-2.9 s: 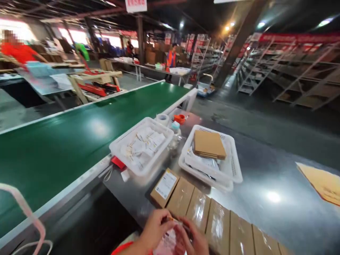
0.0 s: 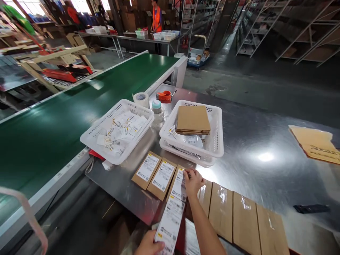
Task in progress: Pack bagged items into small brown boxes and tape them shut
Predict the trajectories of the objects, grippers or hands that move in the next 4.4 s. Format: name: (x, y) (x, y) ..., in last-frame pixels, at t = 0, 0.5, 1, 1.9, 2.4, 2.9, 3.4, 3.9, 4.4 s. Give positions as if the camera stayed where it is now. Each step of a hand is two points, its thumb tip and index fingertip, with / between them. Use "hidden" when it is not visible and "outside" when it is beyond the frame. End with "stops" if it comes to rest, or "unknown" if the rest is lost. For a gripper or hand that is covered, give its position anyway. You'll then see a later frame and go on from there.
strip of shipping labels: (170, 223) (166, 234) outside (186, 254) (198, 245) outside outside outside hidden
white shipping label: hidden hidden hidden (198, 195) (203, 201) stops
right hand: (187, 169)/(187, 170) (176, 177)/(178, 172) (200, 232)/(198, 228) (201, 182)/(205, 175) (217, 201)/(197, 192) outside outside (227, 193)/(224, 195) (209, 199)/(214, 186)

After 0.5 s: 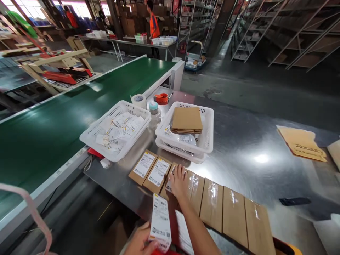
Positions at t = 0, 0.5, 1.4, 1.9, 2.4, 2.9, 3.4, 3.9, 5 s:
strip of shipping labels: (160, 223) (187, 243) (179, 242) (189, 232) outside outside outside hidden outside
white shipping label: hidden hidden hidden hidden hidden hidden (210, 200) (210, 200) (215, 207)
left hand: (159, 242)/(166, 237) (182, 250)/(178, 216) outside outside/(187, 253) outside/(208, 223) (229, 253)/outside outside unknown
right hand: (171, 172)/(173, 169) (191, 219)/(189, 217) (195, 176)/(199, 171) (207, 192)/(191, 186) (226, 247)/(217, 242) outside/(226, 254) (218, 187)/(216, 189) (202, 193)/(207, 181) (245, 224)/(239, 223)

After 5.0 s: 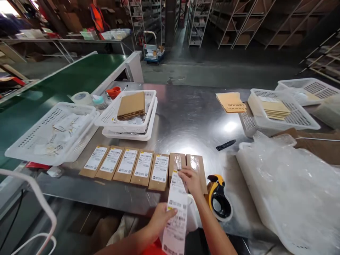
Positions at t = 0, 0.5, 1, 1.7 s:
strip of shipping labels: (176, 222) (181, 214) (169, 201) (188, 237)
white shipping label: (178, 182) (178, 171) stops
left hand: (180, 209)/(180, 212) (178, 231)/(181, 236) (167, 216)/(171, 223) (189, 235)/(186, 214)
right hand: (179, 171)/(179, 172) (176, 158)/(180, 151) (181, 167)/(175, 161) (190, 211)/(189, 210)

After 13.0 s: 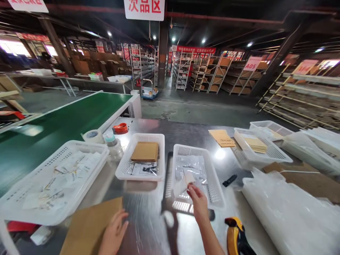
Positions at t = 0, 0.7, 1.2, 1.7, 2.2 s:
white paper order slip: (183, 185) (146, 243) (114, 252) outside (119, 249)
left hand: (128, 220)/(128, 217) (148, 235)/(150, 225) unknown
right hand: (189, 186)/(185, 187) (160, 232)/(160, 223) unknown

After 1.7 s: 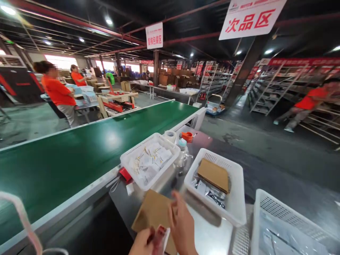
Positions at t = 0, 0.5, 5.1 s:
white paper order slip: (161, 241) outside (212, 233)
flattened brown cardboard box: (155, 215) (155, 215) outside
left hand: (162, 229)/(154, 240) (201, 249)/(195, 254) outside
right hand: (169, 210)/(171, 199) outside outside

